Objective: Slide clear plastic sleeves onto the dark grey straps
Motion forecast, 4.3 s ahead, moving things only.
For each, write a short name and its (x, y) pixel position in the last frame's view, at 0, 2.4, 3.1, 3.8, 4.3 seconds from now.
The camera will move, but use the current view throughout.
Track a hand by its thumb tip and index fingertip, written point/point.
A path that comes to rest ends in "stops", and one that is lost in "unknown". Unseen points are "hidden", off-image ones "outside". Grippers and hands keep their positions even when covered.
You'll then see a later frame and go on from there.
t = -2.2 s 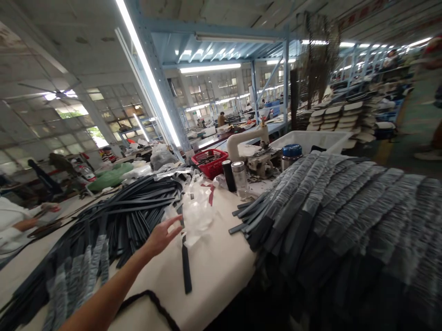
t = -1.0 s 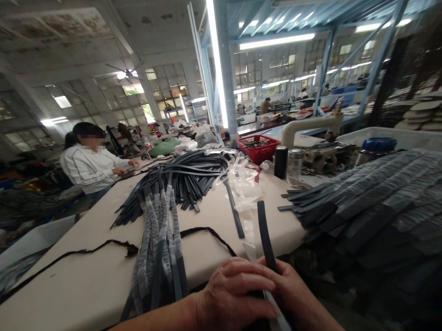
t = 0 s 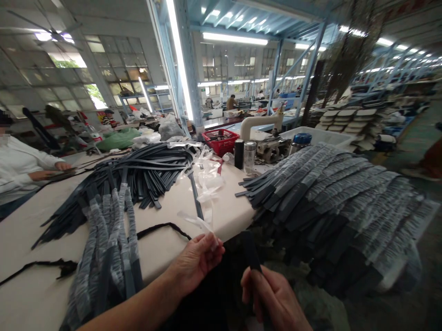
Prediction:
dark grey strap: (261, 290) outside outside outside outside
clear plastic sleeve: (206, 230) (297, 271) (292, 275) (329, 316) outside
left hand: (215, 234)/(215, 242) (353, 305)/(368, 313) (324, 295)/(336, 303) (290, 270)/(295, 271) (294, 274)/(301, 280)

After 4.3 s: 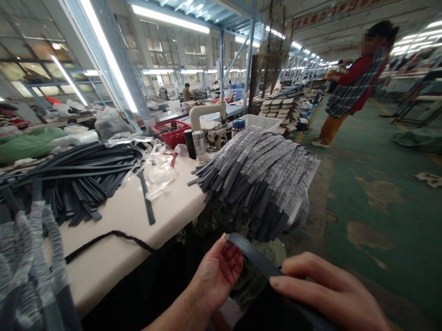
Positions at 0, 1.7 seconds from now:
dark grey strap: (280, 279) (246, 291)
clear plastic sleeve: (259, 260) (238, 236)
left hand: (228, 236)/(233, 238) (245, 252)/(253, 255)
right hand: (290, 303)/(271, 285) (297, 257)/(289, 272)

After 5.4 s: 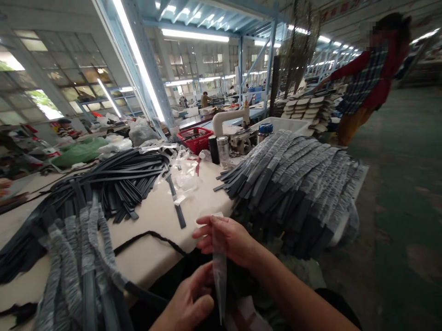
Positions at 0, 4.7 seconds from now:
dark grey strap: (173, 191) (298, 329)
clear plastic sleeve: (220, 262) (240, 257)
left hand: (216, 297)/(228, 271) (251, 263)/(253, 266)
right hand: (207, 216)/(197, 223) (294, 324)/outside

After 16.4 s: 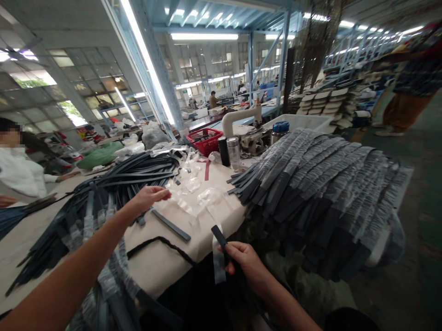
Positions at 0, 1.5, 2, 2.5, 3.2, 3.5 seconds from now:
dark grey strap: (238, 271) outside outside outside outside (314, 318)
clear plastic sleeve: (218, 248) (229, 243) (257, 269) (280, 282) (286, 292) (284, 289)
clear plastic sleeve: (169, 198) (145, 208) stops
left hand: (174, 196)/(172, 199) (246, 274)/(246, 277) (302, 313)/(305, 325) (303, 305)/(305, 313) (276, 281)/(276, 284) (275, 281)/(277, 283)
right hand: (224, 243)/(216, 252) (270, 310)/(264, 318) unknown

